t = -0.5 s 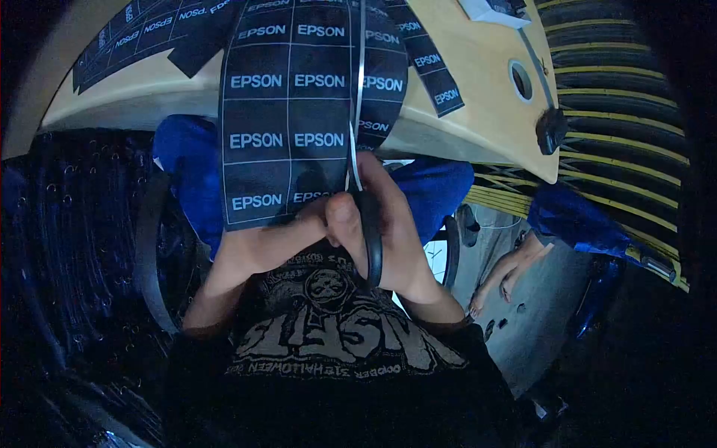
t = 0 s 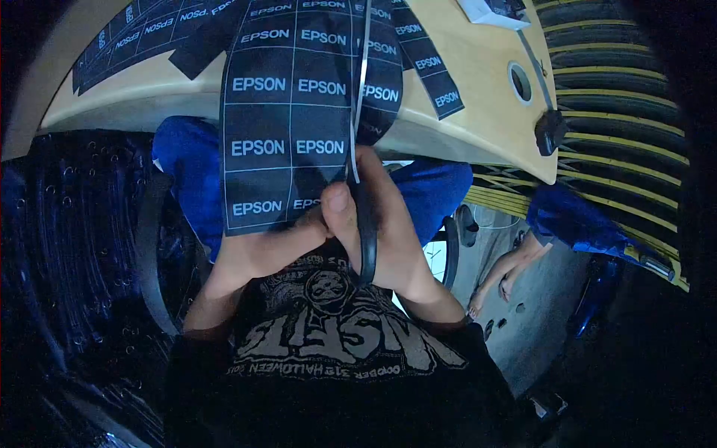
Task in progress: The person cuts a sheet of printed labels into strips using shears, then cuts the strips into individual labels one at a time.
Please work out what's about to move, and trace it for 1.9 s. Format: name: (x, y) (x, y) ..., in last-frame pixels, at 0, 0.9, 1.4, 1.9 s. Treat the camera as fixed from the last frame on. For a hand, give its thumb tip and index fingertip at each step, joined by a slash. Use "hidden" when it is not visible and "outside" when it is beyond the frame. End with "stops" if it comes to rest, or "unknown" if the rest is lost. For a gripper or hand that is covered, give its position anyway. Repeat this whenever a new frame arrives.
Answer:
black EPSON label sheet: (303, 114) (289, 118) stops
black-handled shears: (355, 174) (348, 166) (350, 158) (347, 151)
left hand: (333, 214)/(331, 171) (317, 216)/(322, 193) (326, 225)/(324, 210) (316, 227)/(317, 211)
right hand: (327, 196)/(323, 151) (319, 190)/(321, 159) (323, 176)/(319, 151) (307, 172)/(317, 147)

